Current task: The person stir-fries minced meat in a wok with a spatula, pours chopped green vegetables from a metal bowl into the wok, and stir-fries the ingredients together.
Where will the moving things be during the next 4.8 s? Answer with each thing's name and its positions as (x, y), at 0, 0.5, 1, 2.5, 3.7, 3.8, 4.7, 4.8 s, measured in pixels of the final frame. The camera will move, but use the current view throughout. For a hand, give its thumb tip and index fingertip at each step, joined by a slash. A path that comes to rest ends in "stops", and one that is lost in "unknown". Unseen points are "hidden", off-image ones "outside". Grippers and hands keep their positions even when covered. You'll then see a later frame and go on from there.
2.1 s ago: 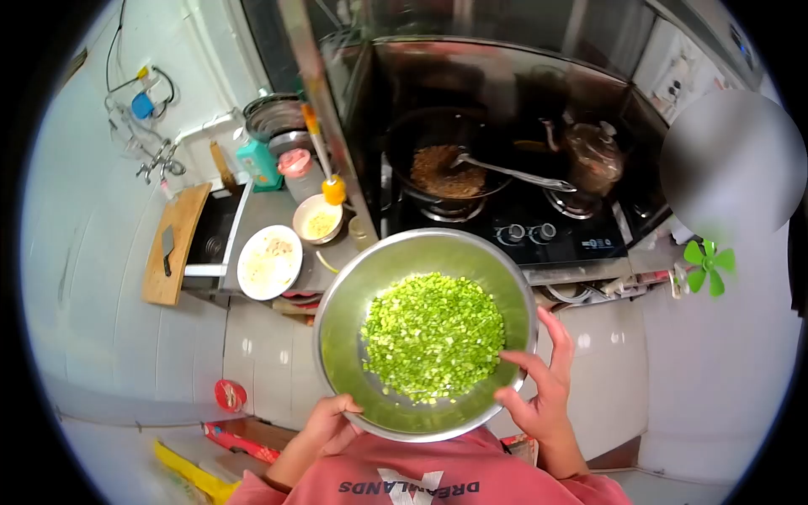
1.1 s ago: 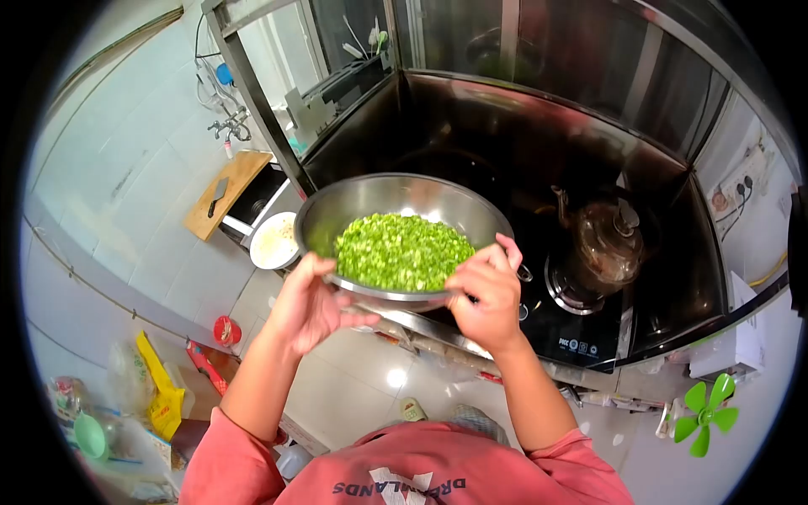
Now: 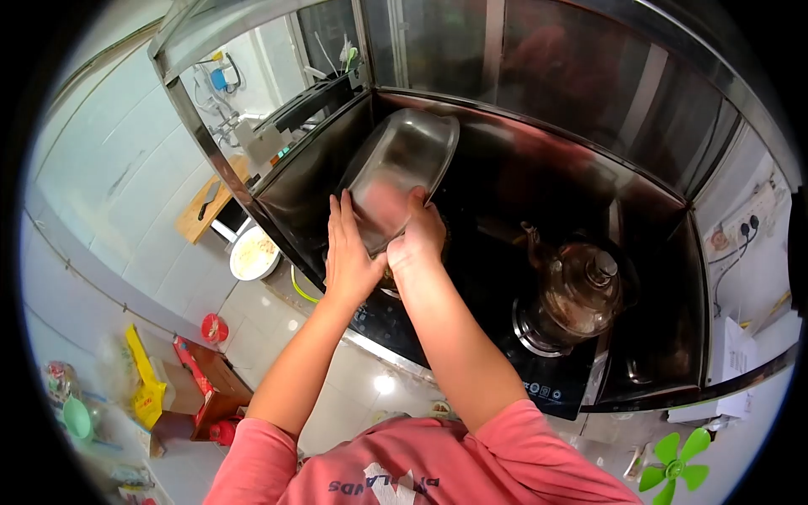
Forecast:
large metal bowl: (399, 174) (356, 163) (350, 160) (350, 154) (361, 152) (354, 149) (362, 160) (362, 165)
left hand: (386, 249)/(345, 190) (331, 237)/(299, 201) (328, 235)/(314, 206) (331, 230)/(328, 212) (331, 226)/(329, 210) (329, 225)/(327, 209) (338, 238)/(335, 220) (338, 242)/(337, 224)
right hand: (421, 184)/(407, 190) (395, 198)/(380, 173) (344, 105)/(345, 100) (365, 127)/(369, 123) (370, 167)/(363, 164) (363, 179)/(355, 178) (360, 222)/(361, 217) (369, 226)/(368, 222)

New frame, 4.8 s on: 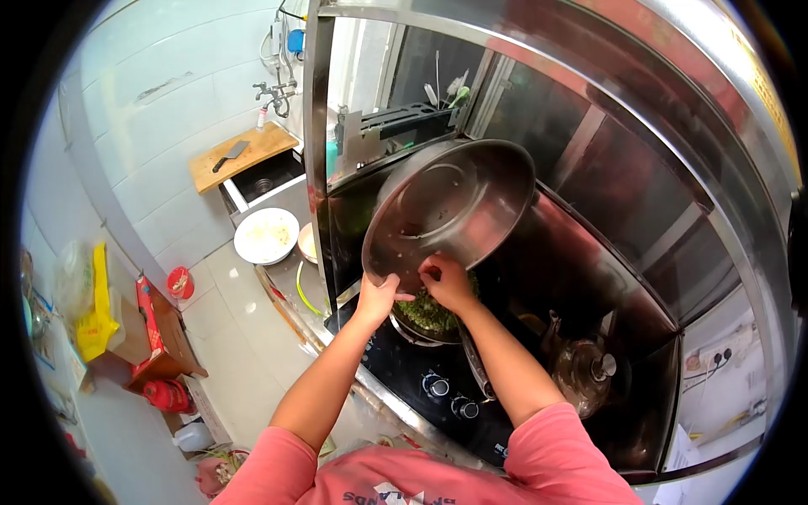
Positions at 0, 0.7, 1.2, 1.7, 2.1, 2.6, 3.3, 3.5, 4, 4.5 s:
left hand: (395, 275)/(397, 256) (393, 279)/(392, 261) (401, 286)/(403, 269) (400, 284)/(403, 268) (405, 286)/(408, 272) (403, 281)/(405, 263) (399, 276)/(403, 259) (400, 278)/(403, 260) (396, 274)/(399, 258) (394, 284)/(385, 245)
right hand: (426, 270)/(428, 266) (450, 265)/(451, 255) (458, 220)/(455, 206) (448, 217)/(439, 202) (415, 199)/(403, 184) (436, 251)/(423, 244) (423, 255)/(420, 251) (412, 258)/(410, 255) (435, 256)/(426, 251) (435, 280)/(419, 275)

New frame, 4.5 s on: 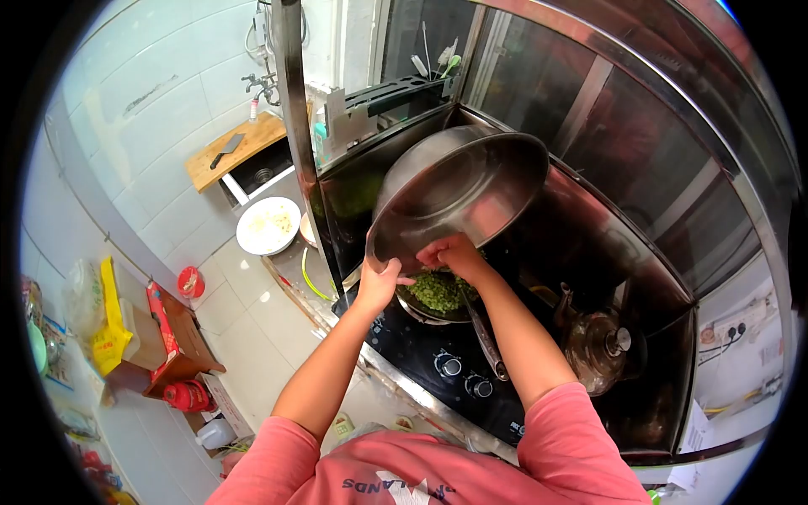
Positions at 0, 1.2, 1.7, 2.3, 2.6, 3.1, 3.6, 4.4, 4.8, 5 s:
large metal bowl: (456, 196) (450, 195) (438, 181) (434, 178) (429, 174) (433, 179) (426, 191) (426, 206) (436, 198) (436, 190)
left hand: (396, 265)/(384, 225) (397, 260)/(396, 242) (393, 253)/(391, 232) (393, 254)/(391, 233) (395, 254)/(392, 232) (396, 262)/(386, 236) (390, 275)/(366, 236) (387, 285)/(386, 264) (391, 276)/(388, 253) (382, 266)/(366, 225)
right hand: (439, 257)/(422, 254) (445, 257)/(430, 255) (452, 274)/(441, 273) (460, 285)/(461, 249) (455, 295)/(456, 271) (437, 261)/(437, 232) (431, 265)/(431, 236) (413, 186)/(393, 168) (392, 231)/(378, 229) (444, 250)/(439, 251)

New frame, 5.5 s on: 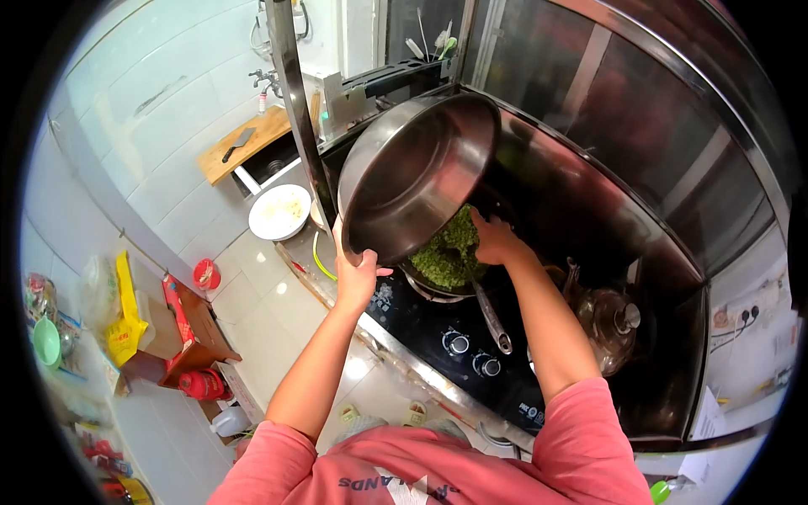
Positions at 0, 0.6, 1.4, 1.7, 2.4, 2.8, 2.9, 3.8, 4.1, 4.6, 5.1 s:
large metal bowl: (417, 177) (249, 299) (246, 139) (274, 136) (289, 154) (285, 154) (283, 162) stops
metal spatula: (486, 306) (486, 306) (486, 306) (486, 306) (486, 306) (486, 306) (486, 306) (486, 306) (486, 306) (475, 279) (475, 263)
left hand: (370, 253)/(351, 216) (225, 362)/(234, 352) (221, 160)/(228, 168) (250, 180)/(250, 181) (271, 168)/(273, 167) (256, 166)/(258, 165) (251, 160)/(252, 159) (414, 219)/(416, 217) (439, 206)/(450, 215) (414, 251)/(415, 233) (415, 306)/(420, 301)
right hand: (478, 242)/(476, 219) (233, 350)/(238, 344) (241, 171)/(237, 167) (263, 153)/(264, 152) (269, 176)/(268, 172) (258, 180)/(260, 175) (252, 174)/(258, 169) (430, 218)/(432, 211) (444, 220)/(448, 214) (468, 318)/(490, 290) (489, 287)/(484, 287)

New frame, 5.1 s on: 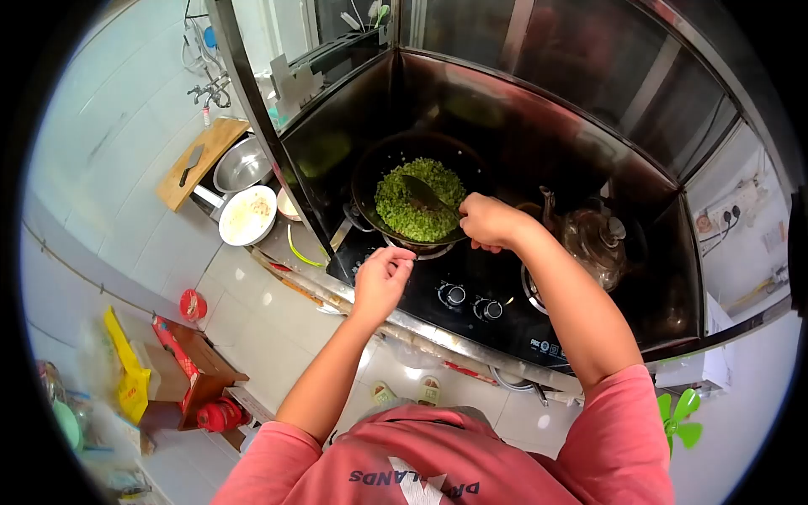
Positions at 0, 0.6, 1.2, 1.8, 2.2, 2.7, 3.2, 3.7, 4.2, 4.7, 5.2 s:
metal spatula: (452, 208) (452, 218) (478, 192) (511, 232) (499, 211) (480, 211) (467, 187) (458, 223) (461, 233) (475, 207) (463, 208)
chopped green vegetables: (418, 199) (416, 197) (420, 194) (431, 194) (434, 196) (435, 189) (423, 189) (424, 190) (424, 190) (412, 190) (409, 187)
left hand: (404, 262)/(408, 257) (396, 263)/(403, 257) (374, 246)/(374, 246) (397, 230)/(401, 230) (406, 192)/(402, 188) (391, 194)/(407, 176) (386, 198)/(398, 183) (394, 183)/(404, 179) (403, 175)/(392, 160) (357, 224)/(341, 221) (357, 220)/(345, 218)
right hand: (471, 226)/(467, 228) (477, 231)/(462, 218) (486, 198)/(493, 209) (555, 252)/(547, 245) (531, 235)/(526, 228) (500, 227)/(499, 225) (484, 198)/(484, 204) (459, 232)/(462, 224) (433, 184)/(434, 168) (512, 248)/(500, 221) (489, 230)/(484, 217)

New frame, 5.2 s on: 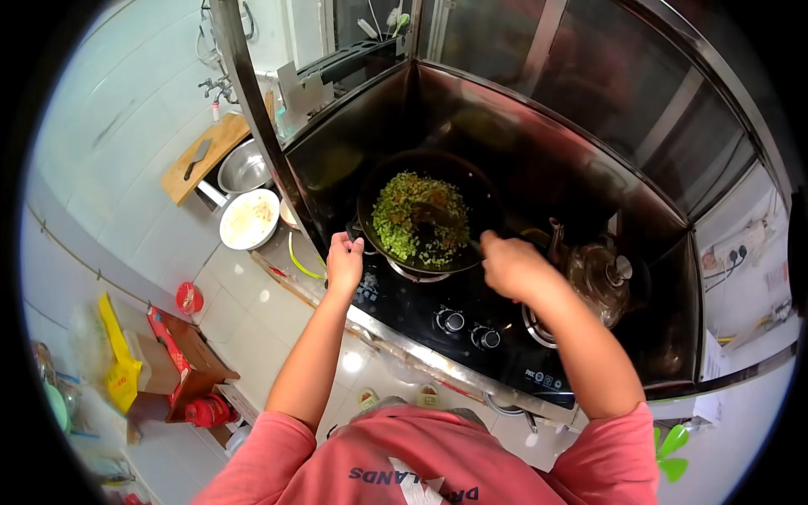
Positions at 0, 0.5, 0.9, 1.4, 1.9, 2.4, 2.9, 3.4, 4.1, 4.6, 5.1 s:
metal spatula: (471, 241) (469, 229) (492, 252) (481, 260) (488, 236) (467, 222) (487, 246) (482, 220) (480, 226) (453, 214) (498, 253)
right hand: (495, 267)/(492, 251) (477, 241)/(480, 236) (552, 289)/(531, 270) (520, 287)/(508, 270) (515, 256)/(521, 257) (487, 233)/(493, 242) (508, 244)/(511, 259) (516, 243)/(529, 241) (503, 247)/(507, 250) (489, 235)/(475, 223) (544, 270)/(542, 268)

